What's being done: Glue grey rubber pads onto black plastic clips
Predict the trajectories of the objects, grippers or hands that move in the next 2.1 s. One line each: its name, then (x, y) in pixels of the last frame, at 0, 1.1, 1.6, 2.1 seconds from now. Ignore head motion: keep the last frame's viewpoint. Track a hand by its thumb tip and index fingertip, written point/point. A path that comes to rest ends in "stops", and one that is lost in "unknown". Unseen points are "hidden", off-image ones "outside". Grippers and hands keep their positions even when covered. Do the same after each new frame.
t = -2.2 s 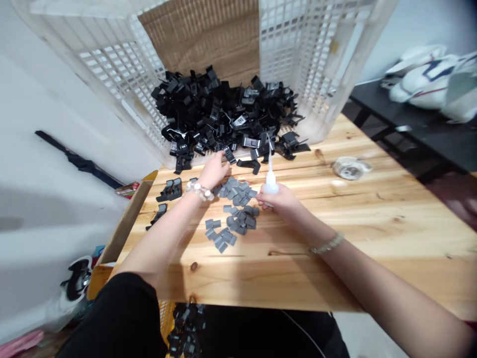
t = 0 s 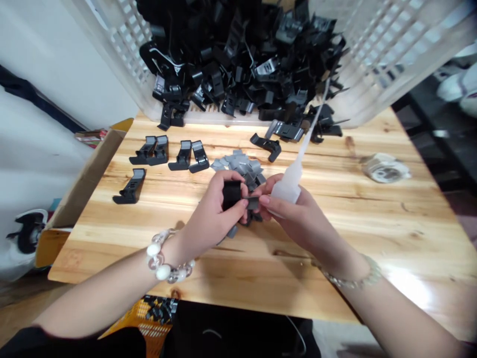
white glue bottle with long nozzle: (288, 186) (286, 191) (280, 195) (270, 195)
black plastic clip: (232, 194) (233, 200) (241, 202) (240, 202)
grey rubber pad: (253, 203) (254, 207) (244, 214) (244, 213)
left hand: (249, 202)/(244, 184) (248, 206)/(247, 189) (242, 230)/(252, 184) (240, 216)/(250, 186)
right hand: (259, 200)/(265, 192) (256, 211)/(266, 197) (247, 214)/(261, 201) (247, 215)/(254, 196)

